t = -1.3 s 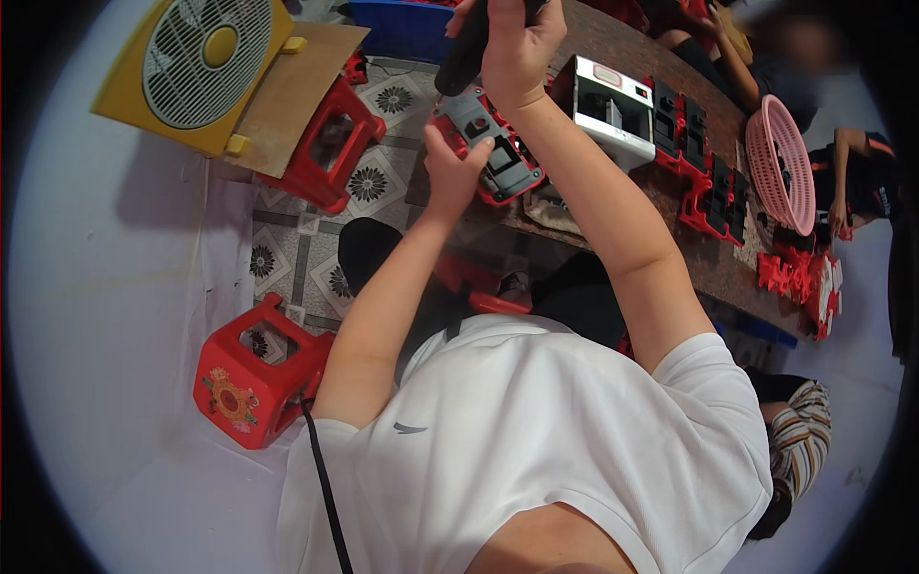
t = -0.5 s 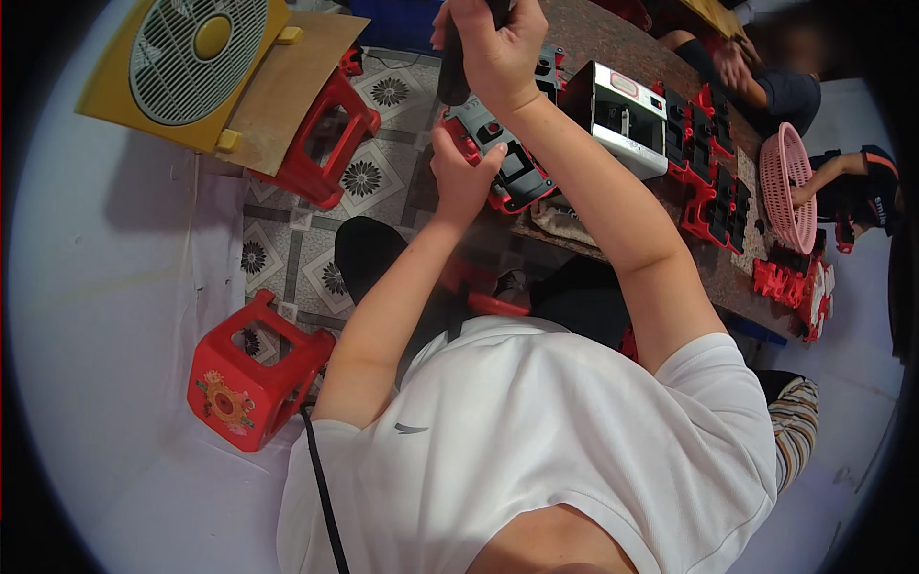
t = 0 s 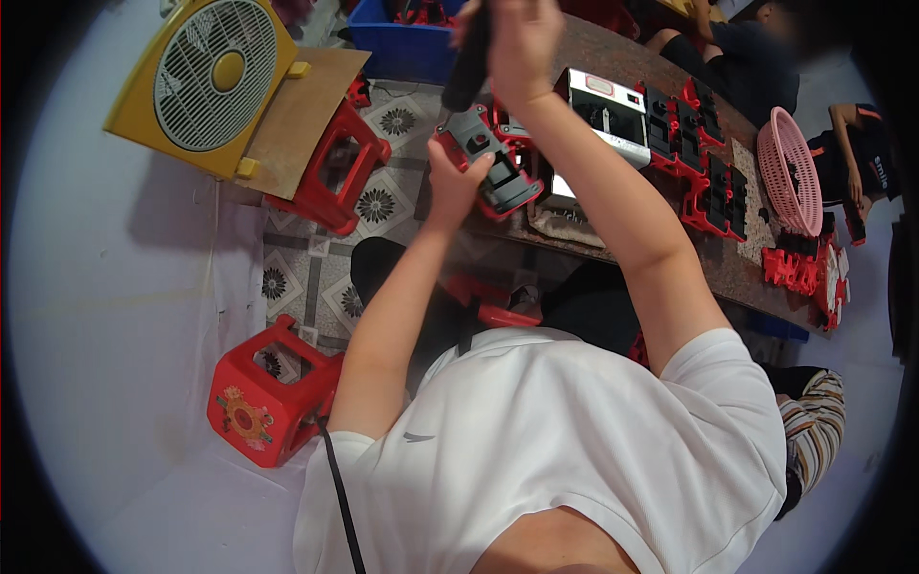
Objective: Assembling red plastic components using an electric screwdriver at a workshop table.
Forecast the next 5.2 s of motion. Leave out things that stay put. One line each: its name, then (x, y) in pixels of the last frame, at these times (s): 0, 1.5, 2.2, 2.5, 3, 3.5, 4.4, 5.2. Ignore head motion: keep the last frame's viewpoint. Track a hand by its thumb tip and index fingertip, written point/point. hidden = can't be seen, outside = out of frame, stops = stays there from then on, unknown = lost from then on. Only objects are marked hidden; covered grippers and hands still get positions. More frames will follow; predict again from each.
black electric screwdriver: (471, 57) hidden (616, 240) (631, 222) (736, 240) (708, 175) (652, 145) (675, 167)
red and black toy car body: (488, 162) (781, 268) stops
red and black toy car body: (707, 194) (707, 194) (737, 205) (664, 166) (454, 108) (435, 124) (485, 182) (488, 182)
red and black toy car body: (734, 202) (734, 202) (748, 228) (812, 235) (525, 120) (517, 104) stops
left hand: (490, 157)/(454, 128) (731, 326)/(753, 309) (721, 239)/(738, 228) (788, 225)/(820, 210) (495, 164)/(507, 135) (490, 165)/(497, 119) (474, 146)/(451, 132) (480, 146)/(459, 136)
right hand: outside (593, 245)/(592, 216) (618, 255)/(605, 223) (625, 237)/(623, 220) (754, 243)/(734, 205) (691, 163)/(707, 155) (622, 146)/(645, 130) (663, 166)/(671, 150)

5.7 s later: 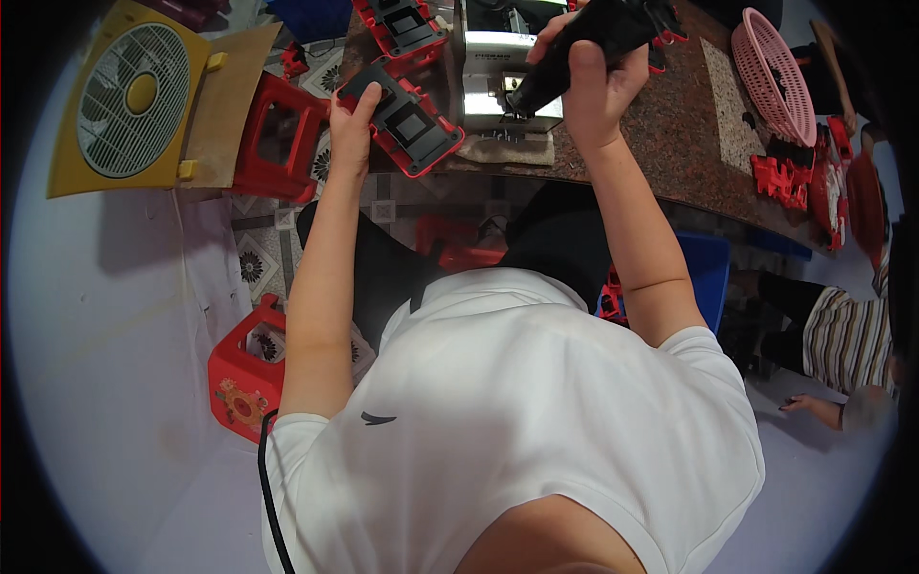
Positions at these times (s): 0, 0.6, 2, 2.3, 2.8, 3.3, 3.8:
black electric screwdriver: (589, 43) (549, 45) (577, 46) (526, 51) (451, 83) (497, 51) (530, 44)
right hand: (587, 38)/(586, 13) (557, 3)/outside (556, 48)/(574, 20) outside (391, 120)/(404, 56) (515, 25)/outside outside

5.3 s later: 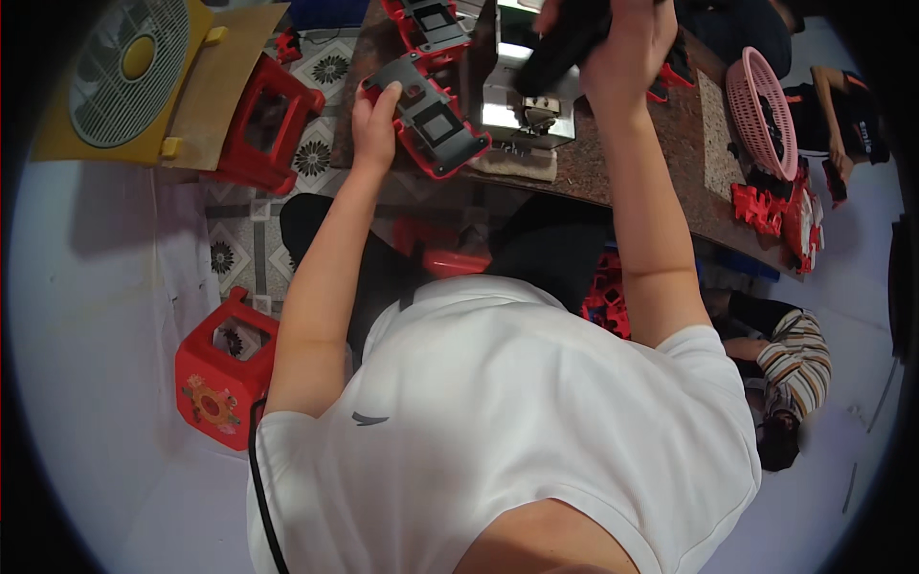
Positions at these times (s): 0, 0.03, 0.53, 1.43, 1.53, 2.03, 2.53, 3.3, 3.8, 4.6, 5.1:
black electric screwdriver: (566, 40) (585, 52) (564, 63) outside outside outside outside outside outside (639, 93) outside
red and black toy car body: (425, 118) (431, 122) (429, 123) (409, 125) (419, 124) (435, 132) (430, 130) (412, 109) (429, 108) (464, 106) (441, 109)
right hand: outside outside (586, 3)/outside outside outside (334, 0)/outside outside outside outside (611, 93)/(624, 49) outside

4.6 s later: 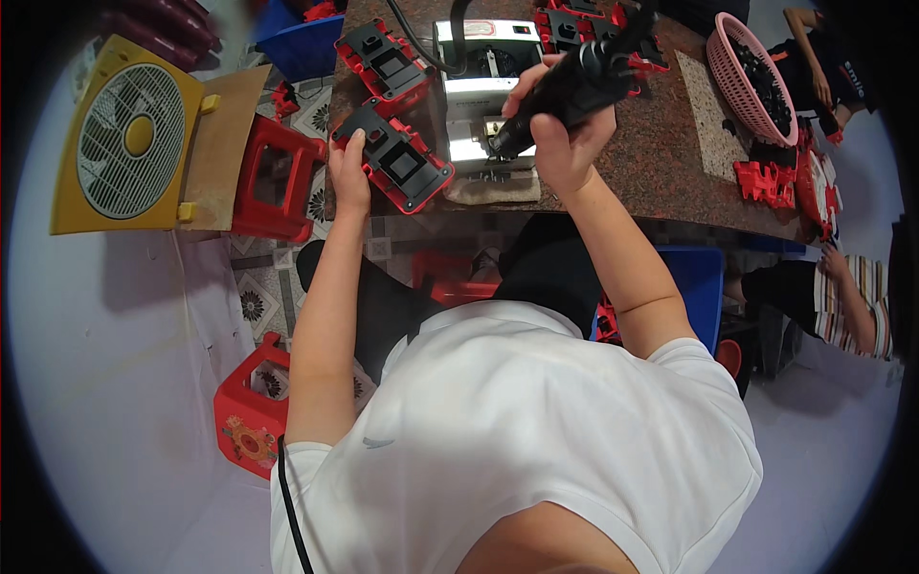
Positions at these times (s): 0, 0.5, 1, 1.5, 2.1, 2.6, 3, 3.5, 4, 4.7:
black electric screwdriver: (567, 93) (376, 49) (294, 57) (258, 73) (299, 49) (599, 94) (604, 105) (566, 80) (490, 88) (451, 78)
red and black toy car body: (393, 156) (372, 165) (339, 178) (335, 183) (353, 168) (384, 157) (420, 156) (381, 87) stops
red and black toy car body: (385, 63) (385, 63) (385, 63) (385, 63) (383, 60) (382, 58) (369, 130) (306, 73) (382, 169) (378, 167)
left hand: (356, 131)/(357, 122) (362, 130)/(360, 119) (367, 128)/(364, 117) (367, 128)/(362, 115) (372, 127)/(366, 115) (372, 33)/(380, 46) (316, 121)/(341, 97) (260, 79)/(286, 53) (370, 158)/(345, 145) (377, 155)/(356, 143)
right hand: (532, 104)/(543, 51) outside (262, 48)/(287, 19) (226, 94)/(233, 22) (281, 31)/outside (619, 87)/(592, 36) (591, 123)/(595, 61) (505, 109)/(546, 65) (490, 67)/(499, 20) (389, 131)/(422, 55)

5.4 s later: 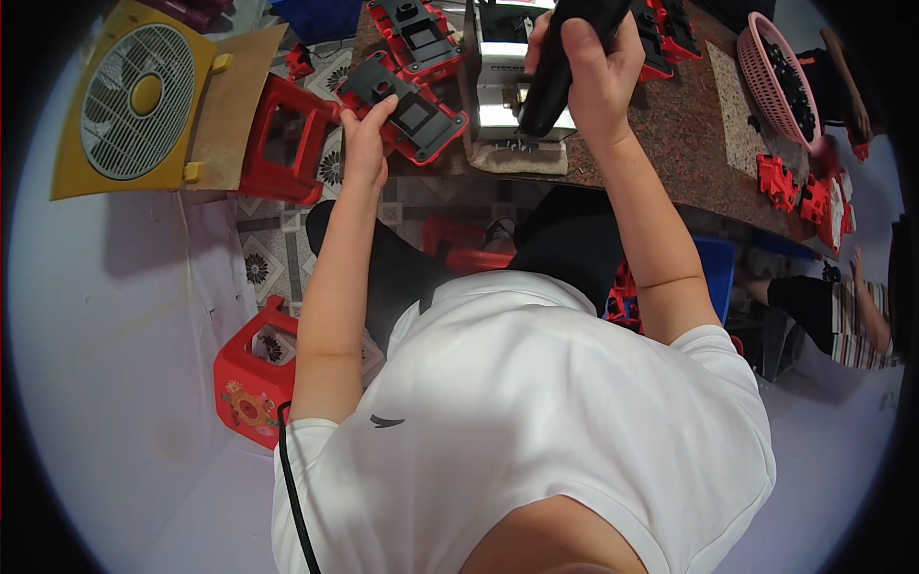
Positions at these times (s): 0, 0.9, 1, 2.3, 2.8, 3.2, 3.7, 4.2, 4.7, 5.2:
black electric screwdriver: (560, 60) (408, 56) (414, 55) (374, 6) outside (392, 18) (584, 60) (311, 29) (294, 29) outside
red and black toy car body: (404, 109) (378, 108) (379, 104) (400, 110) (398, 111) (401, 109) (406, 110) (404, 110) (393, 113) (396, 110)
right hand: (572, 28)/outside (352, 132)/(375, 30) (355, 128)/(376, 28) outside outside outside (561, 55)/(568, 18) outside (263, 2)/outside outside

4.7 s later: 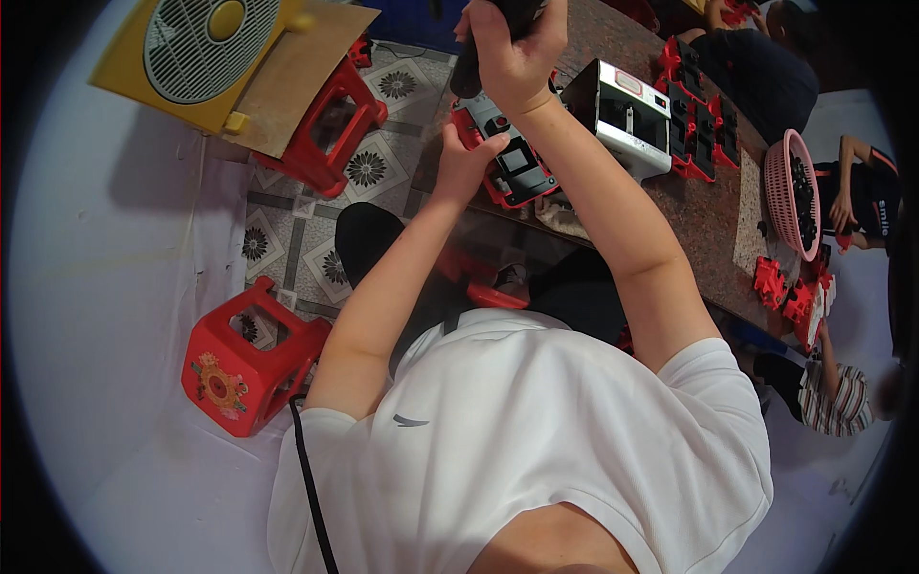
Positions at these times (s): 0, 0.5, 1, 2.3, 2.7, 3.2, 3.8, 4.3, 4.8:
black electric screwdriver: (485, 40) (493, 15) (686, 194) (636, 277) (664, 269) (757, 272) (751, 279) (821, 315) (783, 243)
red and black toy car body: (504, 149) (500, 148) (486, 128) (722, 278) (740, 273) stops
red and black toy car body: (701, 141) (701, 141) (701, 141) (701, 141) (701, 141) (701, 141) (699, 145) (771, 287) (522, 107)
red and black toy car body: (678, 126) (678, 126) (678, 126) (678, 126) (678, 126) (678, 126) (673, 109) (762, 241) (457, 82)
left hand: (505, 135)/(474, 111) (504, 137)/(471, 107) (472, 109)/(490, 105) (740, 288)/(749, 269) (775, 273)/(788, 266) (658, 160)/(681, 143) (668, 157)/(683, 138) (709, 294)/(744, 261) (479, 139)/(488, 102)
right hand: outside outside (719, 175)/(694, 151) (674, 230)/(648, 229) (697, 237)/(672, 236) (769, 264)/(761, 239) (757, 270)/(754, 252) (848, 322)/(840, 279) (822, 234)/(800, 210)

